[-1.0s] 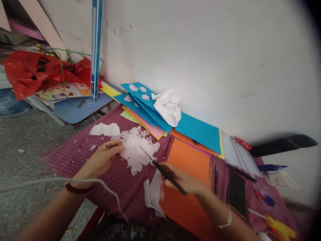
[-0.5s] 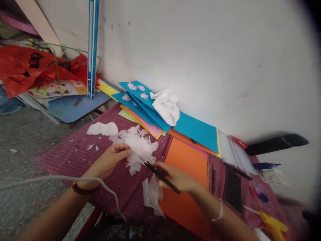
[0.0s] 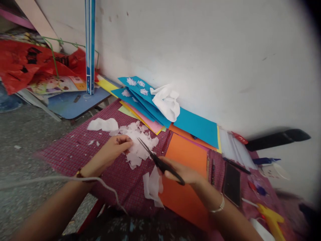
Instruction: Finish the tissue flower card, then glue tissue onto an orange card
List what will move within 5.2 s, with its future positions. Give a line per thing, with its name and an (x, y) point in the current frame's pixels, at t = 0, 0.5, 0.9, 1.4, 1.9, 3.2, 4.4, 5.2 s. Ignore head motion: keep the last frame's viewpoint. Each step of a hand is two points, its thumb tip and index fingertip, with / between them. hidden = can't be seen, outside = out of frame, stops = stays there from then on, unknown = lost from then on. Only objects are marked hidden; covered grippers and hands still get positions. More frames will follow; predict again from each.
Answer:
black scissors: (160, 163) (196, 190) (199, 198) (192, 203) (158, 180) (150, 166) (151, 166) (206, 189)
white tissue strip: (154, 181) (154, 181) (158, 177) (163, 162) (135, 158) (130, 155) (129, 152) hidden
left hand: (134, 143)/(130, 148) (146, 156)/(145, 154) (156, 173)/(152, 175) (161, 169)/(154, 156) (134, 160)/(133, 146) (127, 154)/(127, 154) (128, 150)/(126, 152) (153, 164)/(151, 164)
right hand: (167, 176)/(155, 167) (209, 209)/(185, 190) (210, 218)/(190, 201) (202, 231)/(178, 189) (159, 199)/(149, 173) (153, 179)/(146, 168) (151, 176)/(147, 168) (220, 214)/(196, 197)

